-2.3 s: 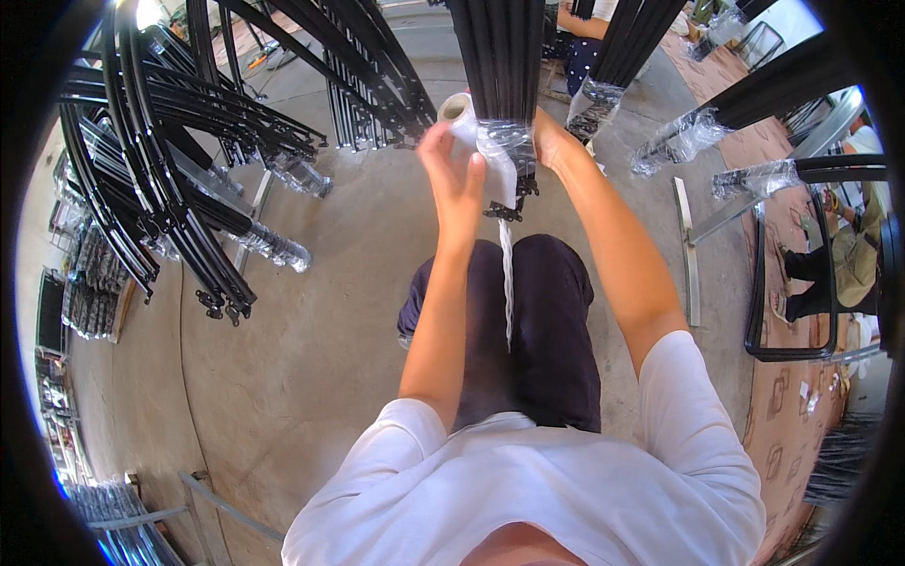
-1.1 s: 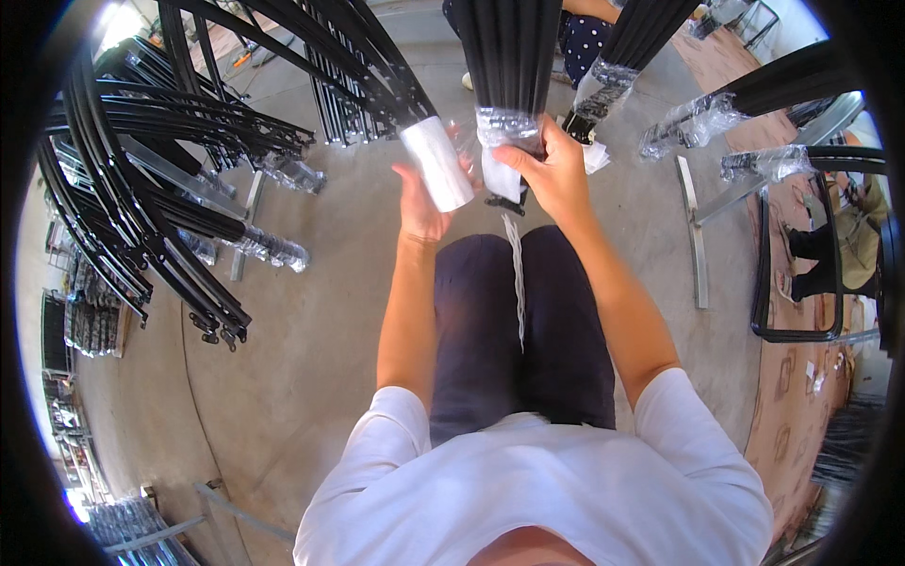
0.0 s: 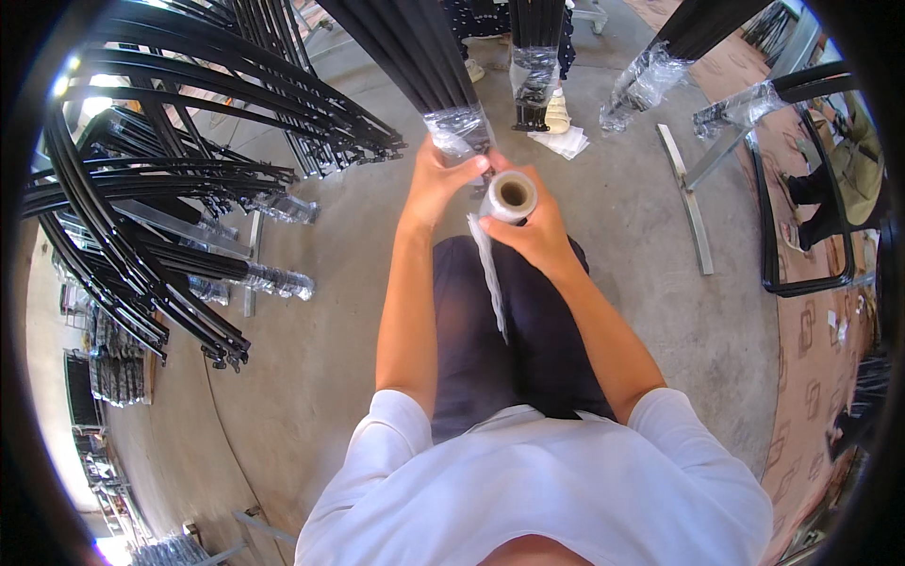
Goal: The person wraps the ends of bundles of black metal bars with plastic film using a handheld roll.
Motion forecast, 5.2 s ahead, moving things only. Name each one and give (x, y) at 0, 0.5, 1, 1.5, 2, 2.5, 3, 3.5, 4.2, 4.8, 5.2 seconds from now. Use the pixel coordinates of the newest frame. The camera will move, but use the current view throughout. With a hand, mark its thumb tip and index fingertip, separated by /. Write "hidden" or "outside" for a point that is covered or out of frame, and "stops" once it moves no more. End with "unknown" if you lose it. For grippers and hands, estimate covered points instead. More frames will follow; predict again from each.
roll of clear plastic film: (509, 198) (560, 156) (470, 165) (391, 180) (466, 231) (513, 248) (459, 196) (413, 155) (423, 195) (492, 221) (549, 190)
bundle of black metal bars: (421, 71) (403, 85) (373, 96) (395, 95) (435, 91) (468, 89) (442, 75) (429, 73) (445, 75) (488, 81) (477, 81)
left hand: (490, 154)/(478, 130) (477, 164)/(475, 140) (415, 176)/(404, 154) (421, 172)/(416, 155) (491, 250)/(461, 217) (487, 186)/(474, 154) (499, 170)/(505, 149) (429, 178)/(408, 163) (451, 202)/(433, 183) (473, 234)/(465, 200) (462, 164)/(489, 146)
right hand: (484, 221)/(499, 162) (536, 171)/(546, 126) (409, 152)/(403, 150) (447, 193)/(440, 149) (476, 198)/(496, 159) (496, 267)/(509, 221) (492, 132)/(481, 116) (423, 163)/(405, 149) (483, 175)/(481, 151) (470, 230)/(495, 201) (520, 207)/(544, 177)

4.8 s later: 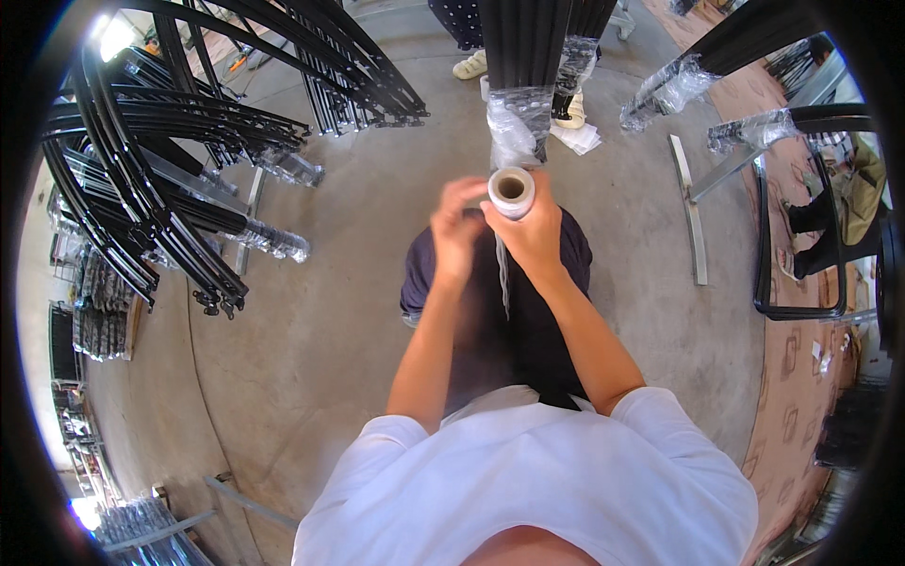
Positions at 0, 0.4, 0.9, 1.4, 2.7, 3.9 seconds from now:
roll of clear plastic film: (511, 192) (570, 170) (566, 165) (572, 169) (497, 381) (499, 343)
bundle of black metal bars: (523, 59) (513, 58) (505, 58) (516, 58) (509, 56) outside
left hand: (488, 205)/(483, 171) (490, 133)/(514, 123) (539, 177)/(504, 121) (540, 163)/(500, 125) (514, 142)/(489, 102) (459, 251)/(467, 233)
right hand: (487, 200)/(514, 175) (539, 183)/(565, 159) (544, 173)/(551, 135) (547, 164)/(558, 135) (504, 397)/(491, 358) (533, 274)/(527, 270)

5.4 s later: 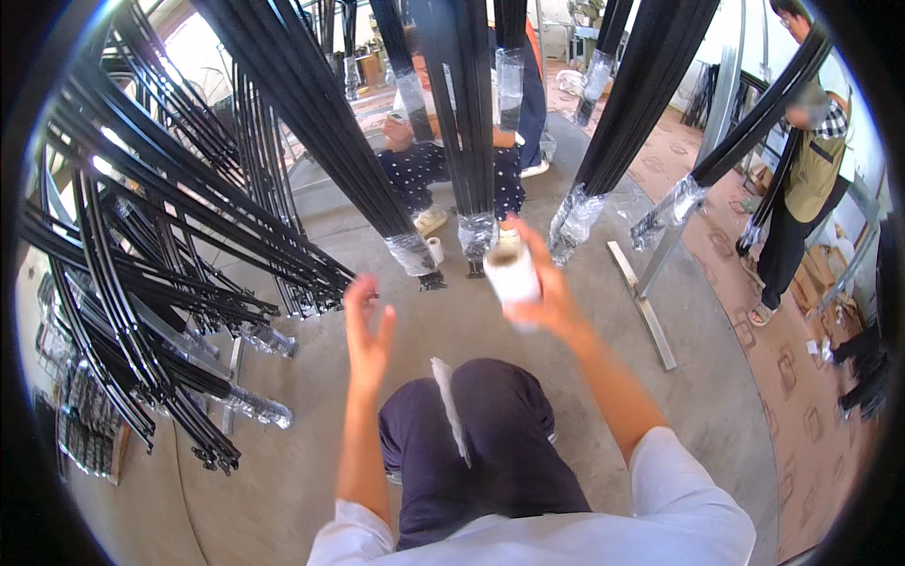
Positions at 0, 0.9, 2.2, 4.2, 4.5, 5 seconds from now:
roll of clear plastic film: (513, 283) (481, 260) (450, 288) (476, 277) (493, 299) (521, 288)
bundle of black metal bars: (318, 127) (387, 82) (451, 175) (365, 136) (363, 145) (390, 174)
bundle of black metal bars: (462, 127) hidden hidden (427, 145) (434, 145) (442, 183)
left hand: (393, 311)/(371, 282) (440, 211)/(446, 205) (470, 325)/(433, 277) (446, 288)/(437, 288) (444, 290)/(433, 290) (427, 288)/(423, 292)
right hand: (504, 313)/(499, 251) (503, 286)/(453, 231) (465, 318)/(447, 264) (447, 300)/(480, 253) (468, 303)/(479, 269) (519, 305)/(502, 253)

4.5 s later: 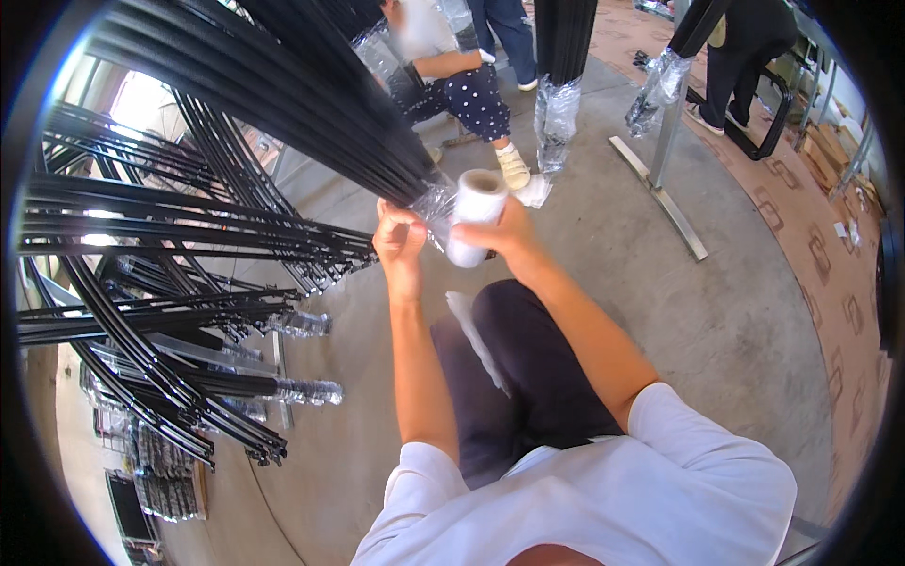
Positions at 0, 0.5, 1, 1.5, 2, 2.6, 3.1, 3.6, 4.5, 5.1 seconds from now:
roll of clear plastic film: (475, 216) (505, 196) (452, 134) (421, 163) (391, 193) (412, 248) (481, 222) (475, 242) (448, 147) (466, 159)
bundle of black metal bars: (304, 113) (338, 129) (357, 139) (372, 143) (388, 150) (406, 149) (430, 135) (416, 125) (336, 122) (292, 83)
bundle of black metal bars: (353, 85) (381, 110) hidden hidden hidden hidden hidden hidden hidden (361, 36)
left hand: (429, 221)/(421, 225) (410, 225)/(410, 230) (398, 212)/(402, 213) (406, 211)/(385, 193) (411, 198)/(389, 176) (414, 276)/(403, 226) (474, 261)/(448, 227) (468, 175)/(460, 153) (383, 200)/(400, 165) (431, 185)/(436, 174)
right hand: (454, 228)/(460, 190) (507, 216)/(479, 168) (438, 146)/(424, 130) (378, 144)/(365, 158) (439, 209)/(432, 155) (417, 216)/(424, 160) (459, 255)/(473, 192) (449, 257)/(482, 218) (441, 171)/(425, 156) (457, 181)/(435, 140)

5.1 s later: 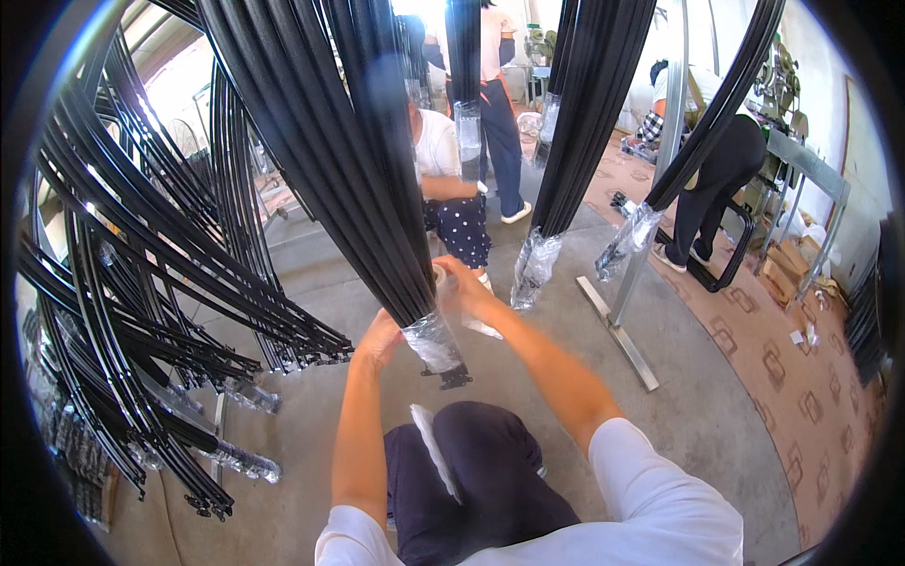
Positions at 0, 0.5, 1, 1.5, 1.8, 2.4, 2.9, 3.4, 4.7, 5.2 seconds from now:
roll of clear plastic film: (444, 287) (420, 308) (409, 304) (387, 385) (418, 408) (476, 407) (484, 299) hidden (445, 430) (518, 380)
bundle of black metal bars: (314, 170) (294, 187) (300, 211) (334, 220) (358, 246) (358, 246) (365, 221) (317, 236) (354, 230) (362, 232)
bundle of black metal bars: (385, 149) (358, 155) (345, 182) (388, 204) hidden hidden hidden hidden hidden hidden
left hand: (410, 305)/(415, 295) (401, 309)/(410, 301) (396, 321)/(393, 304) (400, 393)/(386, 366) (430, 425)/(406, 389) (428, 361)/(393, 321) (449, 362)/(426, 325) (374, 346)/(397, 334) (425, 390)/(401, 343) (431, 387)/(421, 340)
right hand: (432, 305)/(420, 263) (427, 331)/(426, 288) (406, 370)/(430, 295) (419, 366)/(424, 316) (445, 413)/(437, 379) (458, 428)/(459, 395) (470, 317)/(463, 296) (405, 322)/(394, 313) (434, 454)/(429, 420) (515, 397)/(503, 366)

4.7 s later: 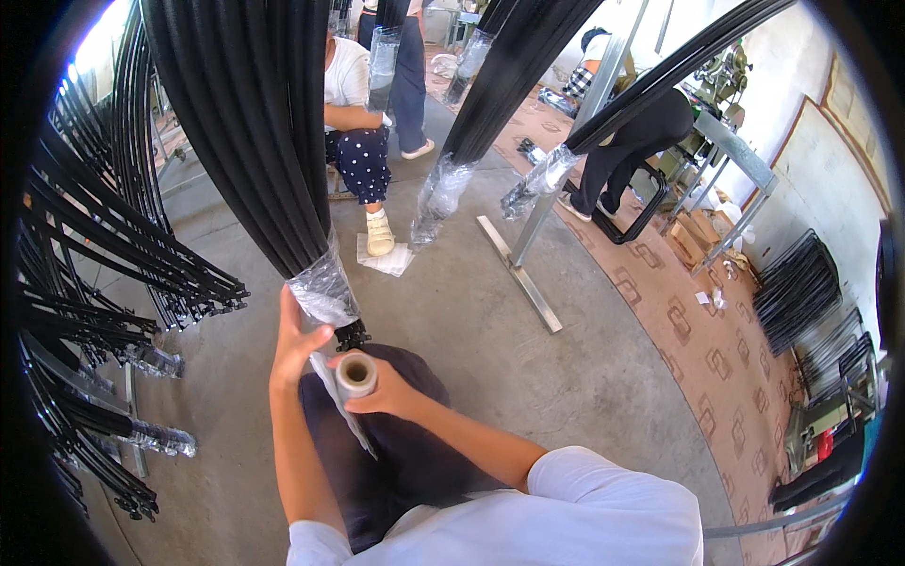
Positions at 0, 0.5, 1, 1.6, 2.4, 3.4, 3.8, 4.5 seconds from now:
roll of clear plastic film: (355, 376) (427, 319) (277, 283) (293, 325) (373, 364) hidden hidden (320, 315)
bundle of black metal bars: (254, 156) (263, 158) (274, 170) (355, 188) (355, 188) (355, 188) (219, 224) (307, 249)
left hand: (330, 333)/(302, 281) (336, 329)/(323, 278) (308, 320)/(302, 293) (305, 334)/(279, 317) (335, 340)/(311, 298) (299, 310)/(287, 294) (285, 300)/(277, 286) (334, 332)/(317, 305)
right hand: (346, 405)/(337, 366) (425, 337)/(411, 305) (289, 283)/(275, 268) (288, 312)/(272, 297) (360, 380)/(368, 345) (290, 287)/(271, 279) (316, 282)/(302, 250) (322, 335)/(318, 302)

